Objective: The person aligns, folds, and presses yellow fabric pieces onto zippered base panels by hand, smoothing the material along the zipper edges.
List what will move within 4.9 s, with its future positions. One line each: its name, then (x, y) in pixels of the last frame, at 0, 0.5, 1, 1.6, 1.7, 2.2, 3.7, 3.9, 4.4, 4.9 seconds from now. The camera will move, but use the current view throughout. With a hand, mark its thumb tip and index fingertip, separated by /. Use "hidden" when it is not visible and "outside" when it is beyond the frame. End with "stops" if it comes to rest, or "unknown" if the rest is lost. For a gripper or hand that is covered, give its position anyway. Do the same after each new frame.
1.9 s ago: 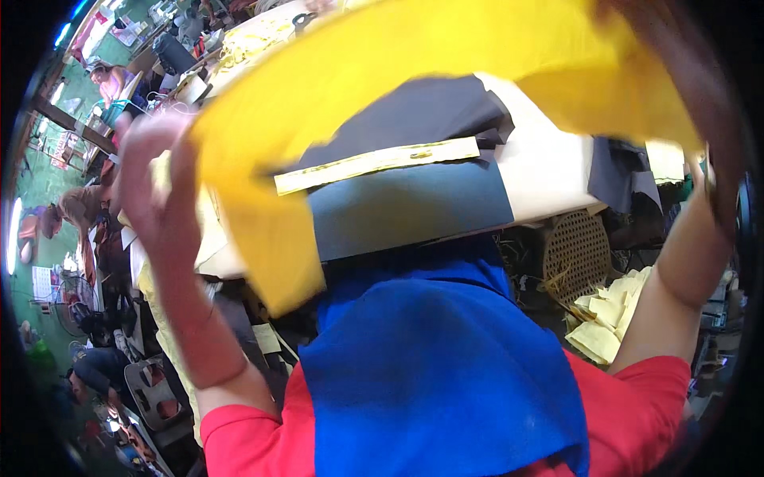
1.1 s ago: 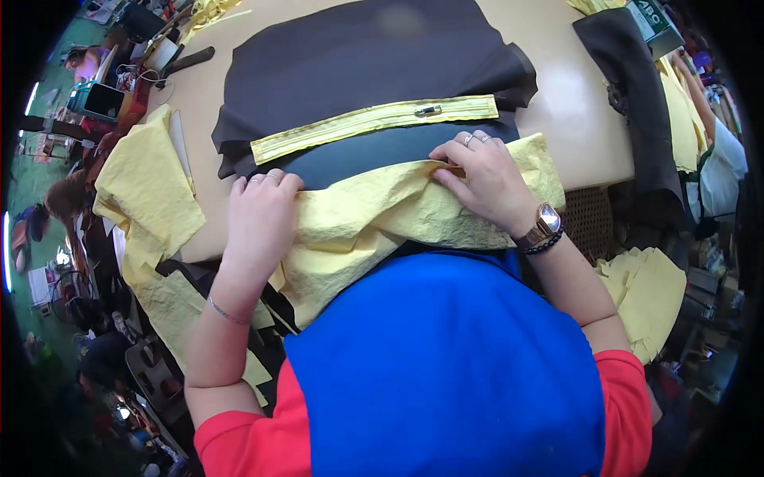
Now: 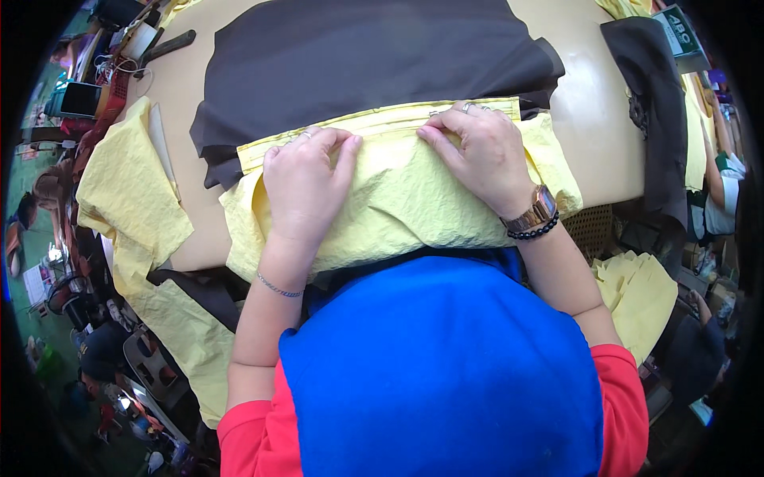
yellow fabric piece: (394, 197) (392, 195) (398, 192) (420, 184) (420, 180) (434, 182) (466, 181) stops
left hand: (356, 138)/(343, 138) (359, 134)/(344, 137) (373, 138)/(368, 120) (431, 196)/(404, 130) (434, 201)/(407, 128) (460, 204)/(431, 129) (484, 208)/(460, 122) (488, 210)/(467, 122) (487, 212)/(473, 121) (496, 209)/(471, 120)
right hand: (425, 129)/(436, 126) (426, 125)/(438, 125) (423, 124)/(438, 127) (456, 122)/(467, 121) (457, 119)/(466, 119) (453, 123)/(468, 118) (515, 134)/(518, 128) (517, 121)/(519, 118) (515, 116)/(520, 113) (518, 122)/(521, 122)

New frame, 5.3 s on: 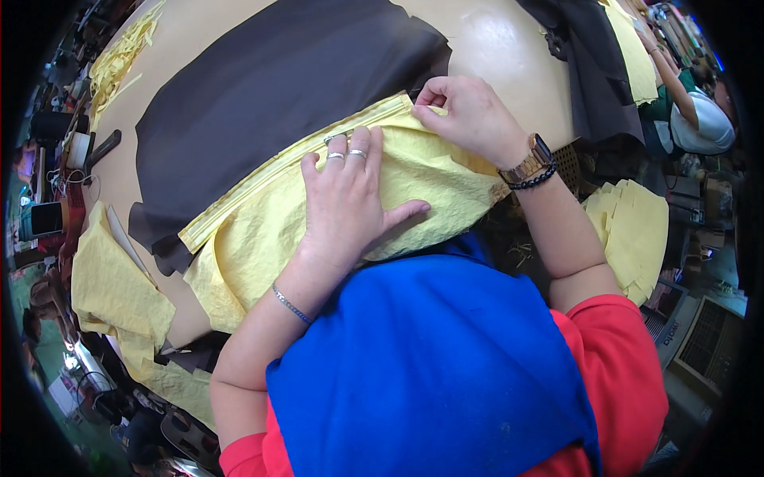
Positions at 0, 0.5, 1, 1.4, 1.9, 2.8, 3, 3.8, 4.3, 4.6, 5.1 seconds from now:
yellow fabric piece: (388, 188) (308, 211) (298, 235) (284, 247) (292, 247) (294, 260) (295, 261) stops
left hand: (423, 206)/(371, 129) (426, 199)/(377, 124) (249, 220)/(220, 202) (232, 221)/(226, 221) (232, 213)/(227, 215) (209, 233)/(206, 233) (211, 233)/(210, 237) (209, 243)/(207, 246) (200, 233)/(200, 235) (206, 240)/(205, 247) (204, 237)/(204, 242)
right hand: (421, 109)/(424, 105) (423, 117)/(418, 114) (318, 201)/(312, 181) (285, 226)/(266, 196) (289, 226)/(267, 194) (265, 248)/(241, 207) (265, 249)/(241, 208) (260, 257)/(232, 212) stops

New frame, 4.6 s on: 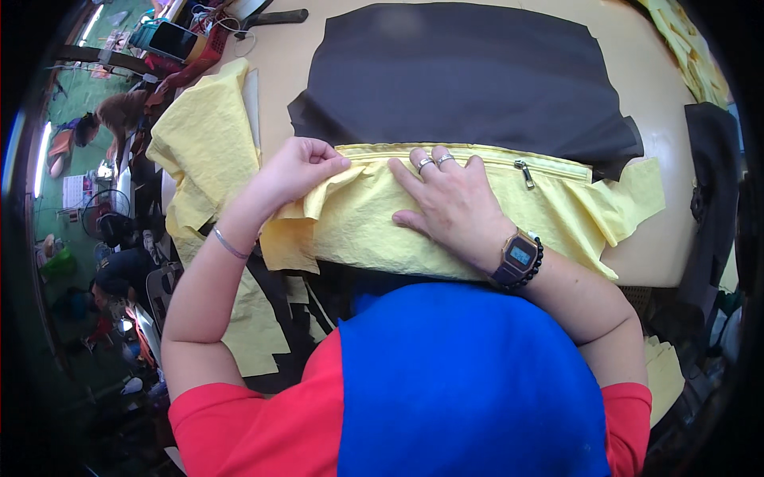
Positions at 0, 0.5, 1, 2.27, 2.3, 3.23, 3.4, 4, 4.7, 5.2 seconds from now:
yellow fabric piece: (427, 238) (427, 239) (429, 233) (458, 200) (462, 202) (416, 128) (425, 107) hidden outside (433, 86)
dark panel with yellow zipper: (460, 83) (460, 83) (460, 83) (460, 83) (460, 83) (580, 180) (575, 174) (618, 137) (552, 51) (523, 25)
left hand: (349, 162)/(341, 167) (350, 159)/(342, 163) (346, 158)/(339, 163) (377, 193)/(348, 160) (379, 193)/(347, 159) (550, 201)/(527, 172) (520, 168)/(493, 145) (400, 136)/(374, 94) outside (241, 130)/(222, 117)
right hand: (398, 215)/(399, 160) (398, 213)/(398, 159) (396, 212)/(391, 158) (514, 211)/(545, 168) (534, 207)/(564, 167) (497, 51)/(480, 50) (520, 17)/(518, 6) unknown

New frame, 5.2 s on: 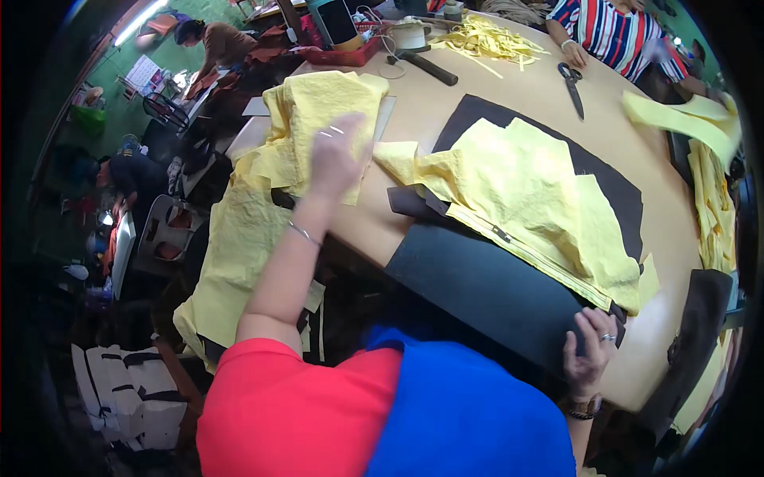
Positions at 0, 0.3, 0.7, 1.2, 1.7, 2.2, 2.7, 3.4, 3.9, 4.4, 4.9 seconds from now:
yellow fabric piece: (320, 125) (320, 134) (304, 96) (372, 47) (538, 219) (592, 282) (476, 455) (504, 322) (499, 316) (500, 315) (508, 307)
left hand: (373, 138)/(364, 117) (283, 99)/(276, 101) (252, 25)/(259, 18) outside (605, 44)/(585, 29) (566, 144)/(565, 148) (246, 381)/(267, 352) (500, 288)/(504, 269) (501, 281)/(497, 267) (506, 269)/(500, 266) (523, 257)/(510, 254)
right hand: (573, 335)/(578, 317) (542, 333)/(546, 318) (536, 326)/(539, 314) (608, 176)/(623, 149) (659, 109)/(659, 115) (688, 238)/(679, 247) (591, 467)/(594, 461) (557, 308)/(564, 302) (545, 296)/(549, 290) (547, 293)/(550, 293) (552, 281)/(556, 284)

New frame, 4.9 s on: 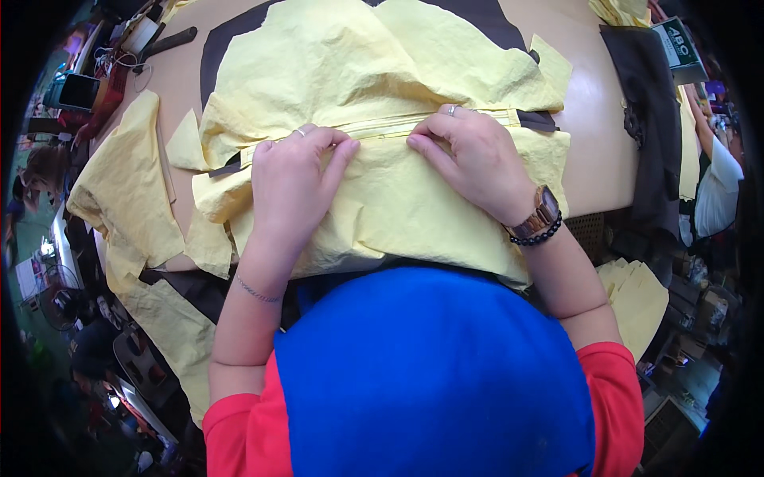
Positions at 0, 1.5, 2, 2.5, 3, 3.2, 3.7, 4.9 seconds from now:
yellow fabric piece: (384, 205) (396, 206) (403, 194) (412, 190) (424, 188) (424, 189) (421, 189) (446, 182)
left hand: (355, 142)/(341, 148) (399, 180)/(384, 138) (420, 209)/(394, 136) (439, 202)/(412, 127) (452, 207)/(427, 126) (453, 209)/(432, 126) (452, 211)/(432, 129) (477, 201)/(458, 123)
right hand: (414, 142)/(425, 139) (417, 134)/(430, 129) (445, 126)/(453, 124) (442, 127)/(451, 123) (478, 124)/(484, 123) (477, 120)/(483, 121) (477, 128)/(483, 129) (498, 126)/(501, 124)

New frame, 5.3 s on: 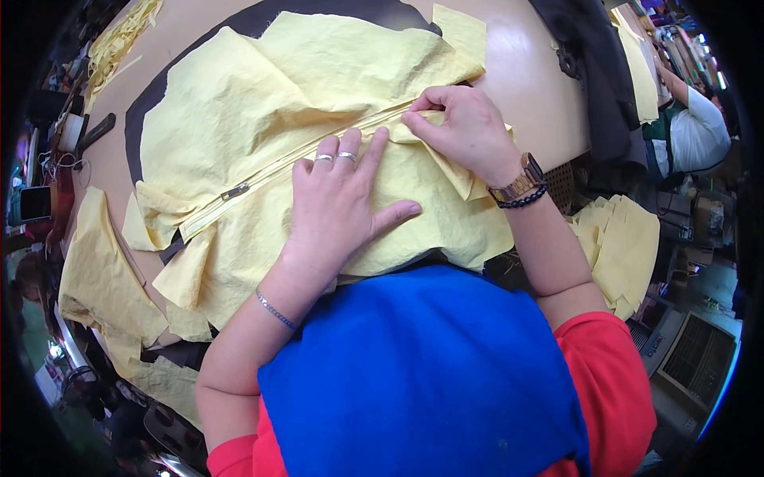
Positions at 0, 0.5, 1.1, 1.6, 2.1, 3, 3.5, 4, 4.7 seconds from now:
yellow fabric piece: (377, 197) (391, 191) (392, 189) (393, 188) (393, 186) (366, 203) (345, 214) (304, 239) (309, 234)
left hand: (417, 207)/(378, 131) (428, 198)/(386, 122) (428, 200)/(387, 124) (425, 201)/(387, 123) (427, 201)/(388, 123) (393, 220)/(392, 176) (392, 241)/(391, 191) (257, 208)/(243, 198) (262, 191)/(261, 193)
right hand: (409, 116)/(417, 112) (424, 118)/(432, 113) (430, 112)/(432, 108) (422, 133)/(431, 127) (431, 115)/(434, 110) (412, 126)/(401, 123) (425, 134)/(391, 124) (321, 200)/(294, 173) (320, 207)/(294, 170)

